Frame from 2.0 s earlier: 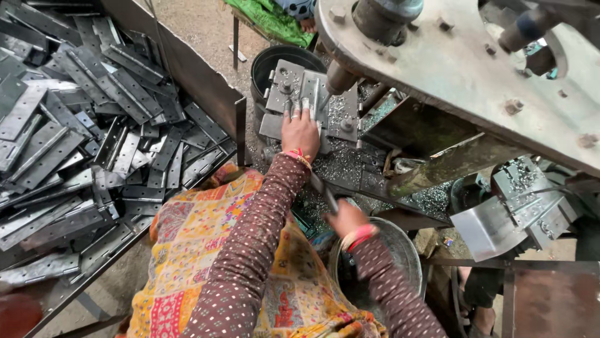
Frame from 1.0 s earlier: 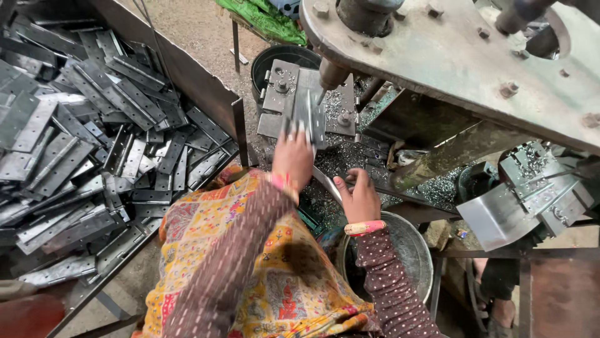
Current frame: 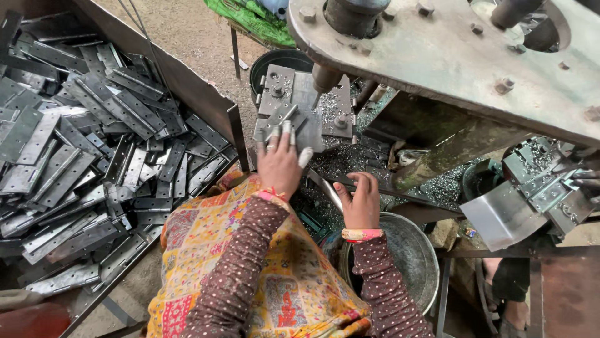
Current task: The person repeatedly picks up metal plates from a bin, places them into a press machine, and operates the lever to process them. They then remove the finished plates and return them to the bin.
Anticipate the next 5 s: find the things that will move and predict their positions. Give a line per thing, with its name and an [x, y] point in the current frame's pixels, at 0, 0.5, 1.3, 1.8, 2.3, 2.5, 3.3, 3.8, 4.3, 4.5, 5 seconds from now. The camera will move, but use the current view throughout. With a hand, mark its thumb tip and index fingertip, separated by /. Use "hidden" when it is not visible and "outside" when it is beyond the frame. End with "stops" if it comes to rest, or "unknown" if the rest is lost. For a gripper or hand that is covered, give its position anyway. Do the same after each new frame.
steel hinge plate: [284, 123] [306, 126] [306, 105] [309, 96] [306, 95] [309, 80] stops
steel hinge plate: hidden hidden hidden hidden hidden hidden hidden [87, 177] [246, 102] [305, 126] [307, 121]
metal press lever: [326, 189] [326, 189] [326, 200] [327, 193] [327, 191] [326, 191] [339, 187] [334, 187] [326, 185] stops
left hand: [300, 151]/[288, 135] [304, 151]/[299, 142] [304, 132]/[300, 128] [311, 128]/[307, 123] [306, 130]/[303, 129] [306, 116]/[303, 116] [82, 162]/[69, 151] [101, 194]/[94, 175] [244, 143]/[248, 117] [310, 149]/[302, 131] [303, 140]/[301, 133]
right hand: [335, 184]/[352, 175] [332, 186]/[347, 181] [324, 217]/[339, 214] [326, 215]/[343, 208] [330, 213]/[343, 204] [327, 212]/[343, 206] [337, 204]/[354, 205] [334, 205]/[351, 206] [326, 205]/[344, 201] stops

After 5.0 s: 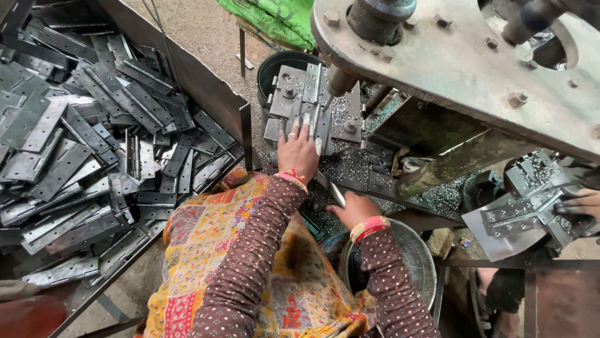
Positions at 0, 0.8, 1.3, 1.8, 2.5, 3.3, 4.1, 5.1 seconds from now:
steel hinge plate: [315, 127] [318, 123] [316, 125] [319, 110] [318, 100] [315, 138] [295, 119] [315, 115]
metal press lever: [331, 189] [332, 199] [328, 209] [330, 204] [330, 199] [332, 189] [333, 194] [333, 196]
left hand: [311, 146]/[308, 139] [316, 150]/[314, 144] [317, 146]/[314, 139] [316, 131]/[313, 126] [315, 133]/[313, 127] [312, 174]/[310, 163] [303, 142]/[290, 132] [312, 141]/[309, 137]
right hand: [329, 210]/[349, 205] [330, 224]/[346, 218] [328, 226]/[341, 219] [328, 226]/[343, 224] [327, 223]/[346, 219] [342, 182]/[363, 174] [345, 187]/[364, 179] [331, 217]/[348, 210]

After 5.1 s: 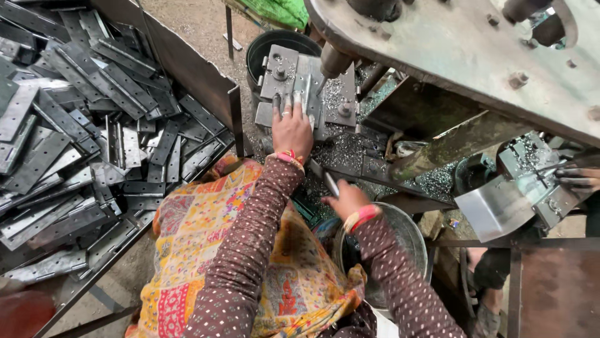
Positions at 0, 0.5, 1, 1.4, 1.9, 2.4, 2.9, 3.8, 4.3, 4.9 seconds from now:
steel hinge plate: [307, 97] [308, 88] [306, 85] [307, 82] [310, 84] [304, 63] [309, 69] stops
left hand: [304, 123]/[301, 120] [307, 117]/[303, 109] [303, 120]/[301, 116] [307, 119]/[304, 115] [305, 118]/[305, 108] [301, 105]/[300, 110] [108, 143]/[103, 145] [289, 129]/[266, 118] [307, 150]/[303, 131] [285, 145]/[292, 124]
right hand: [325, 201]/[341, 193] [324, 203]/[340, 195] [320, 201]/[338, 193] [321, 203]/[337, 194] [318, 209]/[334, 203] [320, 206]/[334, 203] [324, 191]/[339, 190] [321, 196]/[339, 195] stops

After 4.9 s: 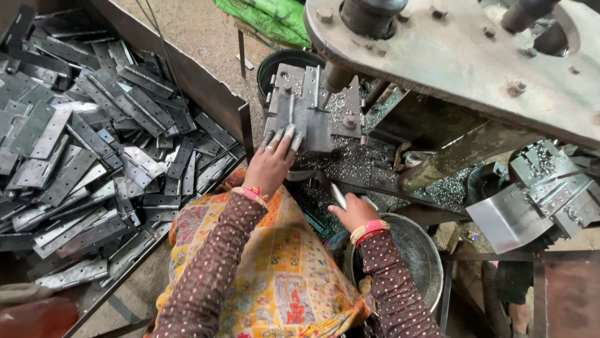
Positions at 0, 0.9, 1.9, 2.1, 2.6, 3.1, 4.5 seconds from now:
steel hinge plate: [289, 117] [314, 121] [319, 98] [319, 99] [318, 90] [317, 144] [316, 121]
metal press lever: [334, 191] [330, 204] [335, 195] [331, 205] [329, 205] [336, 191] [330, 202]
left hand: [291, 157]/[297, 137] [308, 145]/[306, 138] [320, 123]/[315, 121] [316, 133]/[313, 128] [313, 119]/[309, 120] [315, 172]/[314, 156] [309, 146]/[307, 136]
right hand: [330, 208]/[349, 206] [328, 222]/[344, 218] [333, 213]/[351, 211] [327, 224]/[343, 223] [328, 223]/[342, 222] [346, 181]/[365, 173] [329, 226]/[343, 213]

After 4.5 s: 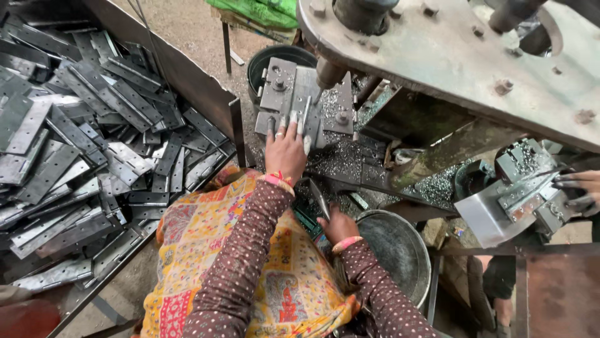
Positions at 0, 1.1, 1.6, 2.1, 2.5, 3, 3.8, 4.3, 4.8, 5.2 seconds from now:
steel hinge plate: [306, 117] [305, 95] [305, 83] [305, 84] [305, 84] [305, 84] [305, 84] [305, 84] [305, 84] hidden
steel hinge plate: [26, 127] [26, 127] [26, 127] [26, 127] [18, 124] [157, 101] [305, 129] [305, 124] [303, 113] [303, 101]
metal press lever: [320, 199] [320, 197] [325, 201] [333, 193] [336, 197] [331, 196] [322, 206] [321, 204] [323, 191] [323, 186]
left hand: [299, 143]/[297, 133] [306, 132]/[301, 127] [304, 118]/[301, 117] [56, 155]/[29, 140] [26, 137]/[24, 135] [147, 107]/[132, 85] [303, 147]/[299, 138] [304, 146]/[298, 140] [303, 135]/[296, 135] [303, 134]/[299, 131]
right hand: [319, 223]/[332, 211] [321, 223]/[337, 217] [322, 220]/[336, 216] [332, 213]/[345, 209] [334, 218]/[348, 215] [326, 211]/[340, 208] [320, 225]/[336, 220] [319, 224]/[336, 222] [321, 213]/[339, 209] [322, 212]/[339, 205]

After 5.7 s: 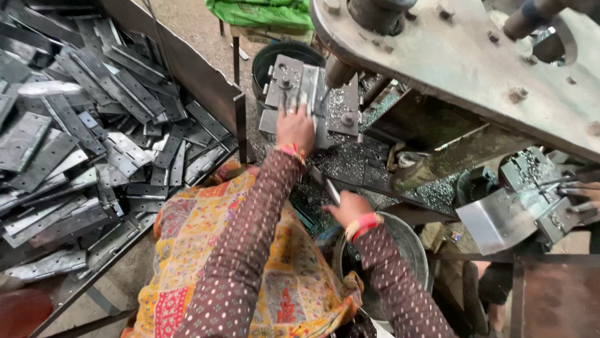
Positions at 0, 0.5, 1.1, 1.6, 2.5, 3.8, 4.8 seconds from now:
steel hinge plate: [312, 91] [306, 88] [305, 89] [307, 87] [301, 121] [308, 103] [312, 82]
metal press lever: [327, 186] [321, 190] [321, 187] [319, 202] [330, 194] [324, 188] [327, 186]
left hand: [311, 122]/[306, 117] [301, 116]/[297, 117] [299, 120]/[291, 121] [300, 114]/[295, 112] [316, 144]/[317, 134] [308, 127]/[303, 123] [312, 111]/[305, 110]
right hand: [326, 209]/[344, 204] [321, 211]/[338, 206] [318, 207]/[337, 204] [316, 219]/[333, 214] [347, 181]/[367, 171] [323, 209]/[339, 201] [325, 206]/[341, 201]

